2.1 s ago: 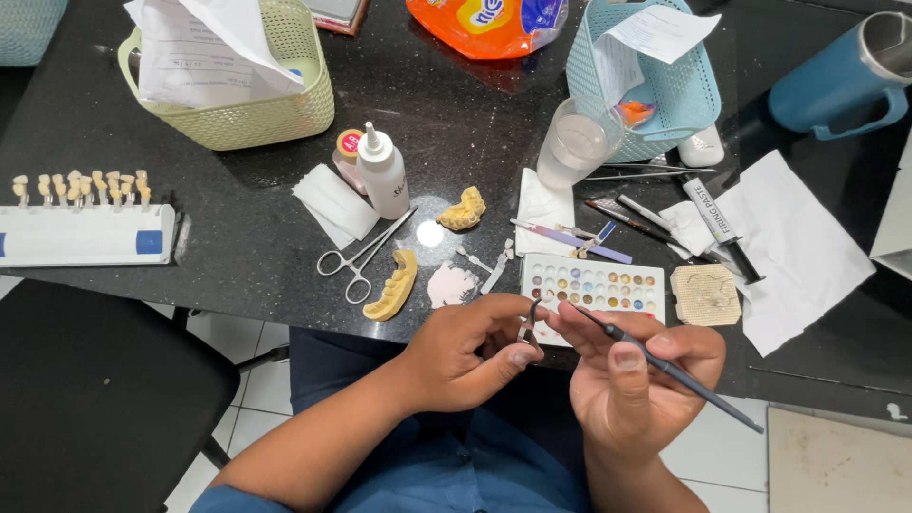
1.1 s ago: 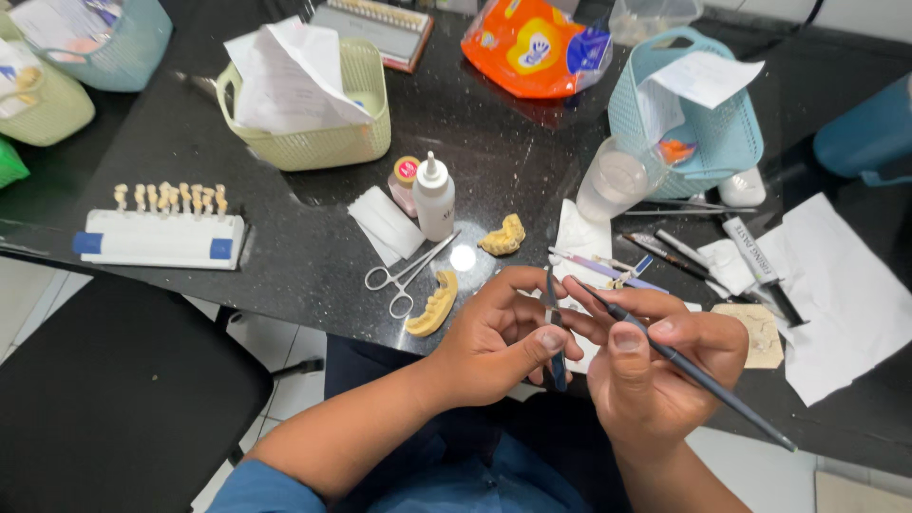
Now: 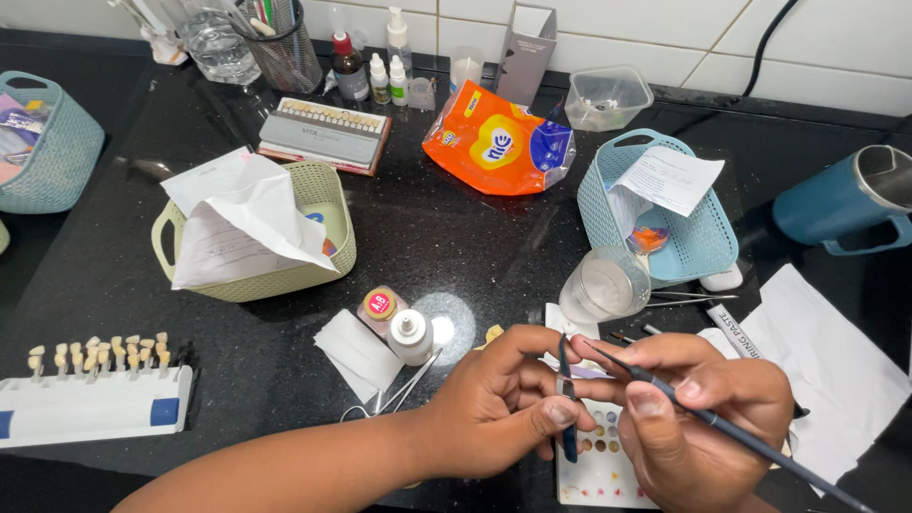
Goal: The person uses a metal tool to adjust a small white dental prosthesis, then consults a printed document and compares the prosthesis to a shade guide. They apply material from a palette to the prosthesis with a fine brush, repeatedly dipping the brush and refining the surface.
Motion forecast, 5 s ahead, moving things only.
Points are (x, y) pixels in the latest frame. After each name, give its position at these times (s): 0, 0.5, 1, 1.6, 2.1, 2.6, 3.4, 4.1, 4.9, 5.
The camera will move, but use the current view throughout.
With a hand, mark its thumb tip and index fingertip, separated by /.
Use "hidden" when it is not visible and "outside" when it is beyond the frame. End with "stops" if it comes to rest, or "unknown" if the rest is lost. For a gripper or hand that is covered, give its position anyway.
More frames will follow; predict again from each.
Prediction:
fine brush with dark blue handle: (724, 425) (707, 437) (699, 434) (704, 437) (700, 438) (695, 440) (702, 439) (695, 446) (691, 446) (686, 446)
small white dental crown: (567, 333) (574, 343) (571, 341) (576, 344) (576, 348) (577, 343) (577, 341) (583, 350) (580, 349) (576, 346)
left hand: (565, 409)/(574, 354) (564, 417)/(578, 361) (564, 416)/(579, 362) (567, 416)/(580, 363) (567, 418)/(577, 362) (567, 415)/(576, 359) (565, 420)/(585, 365) (570, 420)/(575, 368) (574, 428)/(571, 373) (574, 427)/(572, 373)
right hand: (644, 389)/(695, 374) (643, 406)/(685, 389) (631, 397)/(675, 387) (634, 400)/(677, 392) (633, 405)/(666, 400) (633, 406)/(663, 401) (638, 398)/(670, 393) (635, 410)/(669, 404) (630, 408)/(665, 399) (625, 411)/(657, 406)

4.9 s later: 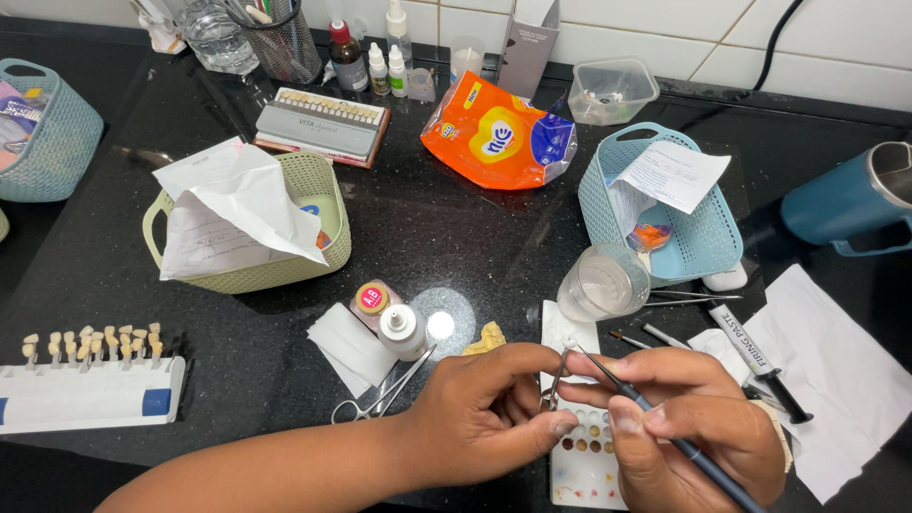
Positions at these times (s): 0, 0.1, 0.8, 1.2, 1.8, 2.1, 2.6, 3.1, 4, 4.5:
fine brush with dark blue handle: (678, 443) (673, 442) (672, 444) (680, 443) (682, 444) (680, 445) (676, 449) (672, 461) (687, 441) (683, 449)
left hand: (562, 424)/(561, 368) (562, 423)/(561, 368) (562, 423)/(564, 367) (563, 423)/(566, 367) (559, 414)/(571, 362) (556, 414)/(573, 357) (544, 396)/(569, 374) (546, 400)/(565, 361) (537, 396)/(558, 364) (553, 425)/(563, 367)
right hand: (618, 404)/(652, 395) (613, 407)/(644, 401) (615, 408)/(646, 402) (619, 406)/(650, 402) (619, 404)/(652, 398) (620, 403)/(657, 399) (628, 419)/(661, 408) (614, 426)/(656, 419) (626, 410)/(658, 399) (620, 412)/(659, 401)

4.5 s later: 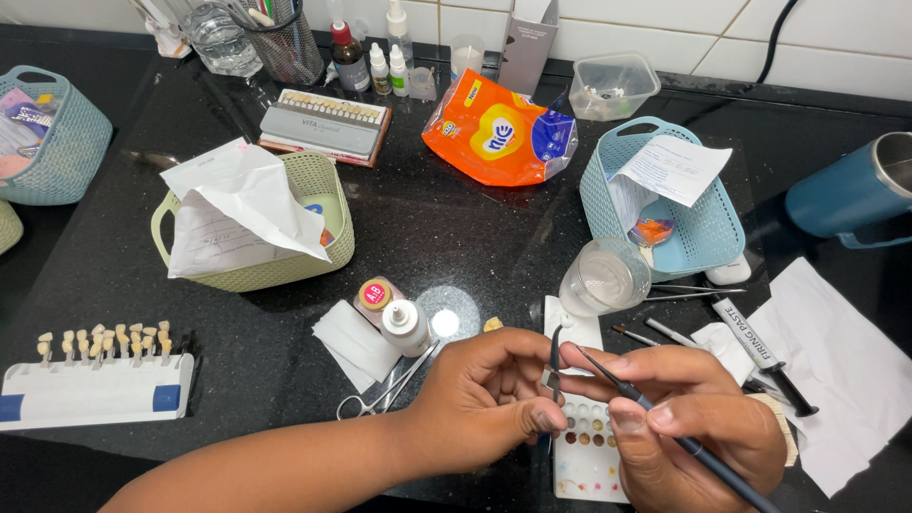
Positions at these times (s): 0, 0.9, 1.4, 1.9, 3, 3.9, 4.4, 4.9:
fine brush with dark blue handle: (684, 440) (686, 441) (681, 441) (697, 450) outside outside outside outside
metal holding tweezers: (553, 382) (555, 386) (549, 381) (545, 375) (541, 367) (546, 369) (549, 373) (555, 377)
small white dental crown: (564, 322) (572, 338) (575, 338) (569, 368) (531, 367) (532, 364) (536, 366) (544, 370)
left hand: (555, 419)/(566, 361) (564, 421)/(568, 372) (566, 415)/(557, 370) (553, 382)/(565, 353) (547, 373)/(558, 347) (554, 378)/(561, 354) (554, 380)/(563, 356) (557, 386)/(563, 361)
right hand: (622, 405)/(660, 393) (617, 403)/(652, 395) (617, 402)/(652, 394) (644, 421)/(681, 405) (799, 509)/(822, 502) (731, 509)/(746, 510) (726, 510)/(742, 512) (760, 511)/(776, 512)

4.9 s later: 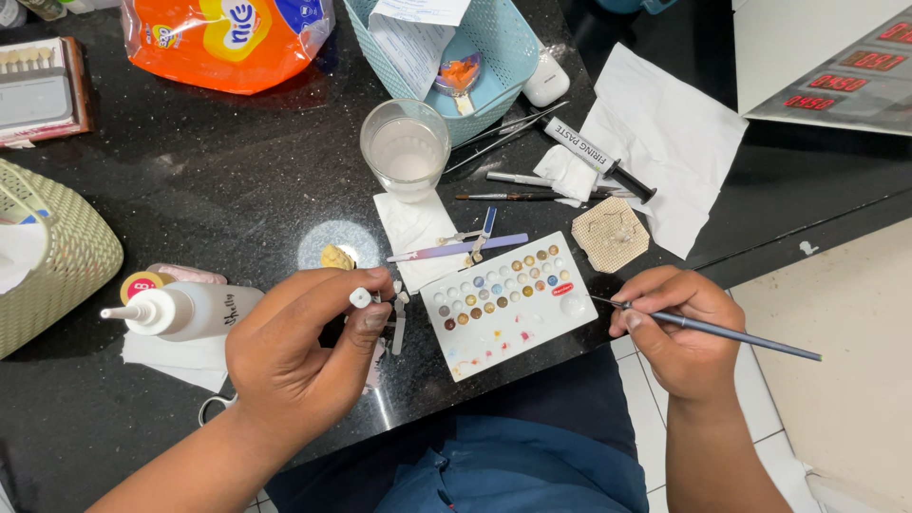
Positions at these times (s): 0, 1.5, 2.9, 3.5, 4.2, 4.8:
fine brush with dark blue handle: (705, 328) (643, 294) (532, 354) (542, 359) (543, 369) (537, 372)
small white dental crown: (361, 298) (387, 280) (392, 303) stops
left hand: (384, 306)/(377, 277) (386, 323)/(391, 277) (375, 319)/(374, 286) (369, 318)/(374, 286) (364, 318)/(372, 284) (361, 315)/(370, 284)
right hand: (627, 313)/(639, 309) (585, 291)/(596, 281) (461, 331)/(478, 312) (466, 340)/(482, 315) (464, 341)/(481, 320) (457, 341)/(474, 321)

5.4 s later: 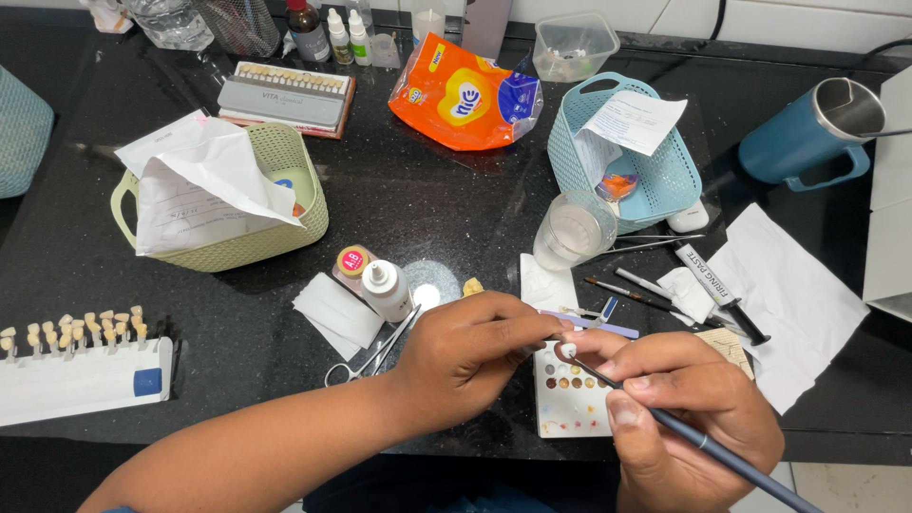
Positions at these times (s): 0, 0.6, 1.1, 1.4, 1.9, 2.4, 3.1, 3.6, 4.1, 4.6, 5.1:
fine brush with dark blue handle: (698, 439) (697, 442) (699, 439) (696, 438) (705, 437) (700, 440) (692, 440) (733, 430) (732, 442) (731, 451) (729, 454)
metal holding tweezers: (549, 339) (532, 336) (534, 337) (534, 335) (536, 336) (546, 339) (549, 337) (558, 338) (565, 356) stops
small white dental crown: (567, 349) (566, 359) (567, 359) (565, 359) (569, 358) (566, 352) (570, 350) (579, 335) (585, 363) (589, 370) (589, 372)
left hand: (525, 348)/(563, 325) (520, 348)/(560, 333) (519, 345)/(560, 331) (518, 344)/(561, 331) (518, 345)/(560, 329) (520, 348)/(562, 330) (522, 347)/(564, 326) (521, 366)/(569, 331) (518, 367)/(567, 345) (509, 364)/(566, 343) (511, 361)/(567, 342)
right hand: (630, 394)/(647, 382) (629, 399)/(647, 385) (627, 397)/(645, 382) (626, 393)/(645, 378) (627, 391)/(645, 378) (627, 388)/(640, 384) (623, 392)/(636, 384) (670, 393)/(678, 379) (669, 397)/(686, 380) (664, 405)/(679, 393) (662, 405)/(674, 397)

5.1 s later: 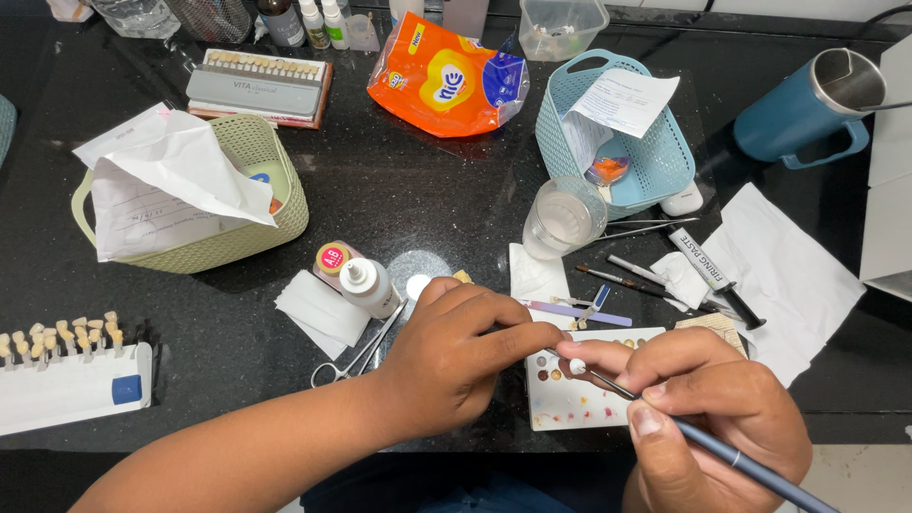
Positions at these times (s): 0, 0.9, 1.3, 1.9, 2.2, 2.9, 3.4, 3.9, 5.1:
fine brush with dark blue handle: (720, 449) (843, 441) (781, 481) (765, 473) (780, 471) (724, 441) (701, 443) (695, 444) (694, 441)
metal holding tweezers: (553, 352) (540, 339) (519, 349) (519, 345) (521, 345) (541, 343) stops
small white dental crown: (577, 366) (556, 347) (533, 353) (533, 349) (537, 348) (558, 352) stops
right hand: (651, 399)/(663, 391) (747, 388)/(768, 378) (695, 431)/(708, 429) (685, 420)/(701, 422) (697, 422)/(710, 422) (637, 392)/(653, 387) (629, 397)/(644, 393) (626, 395)/(637, 395) (622, 394)/(633, 396)

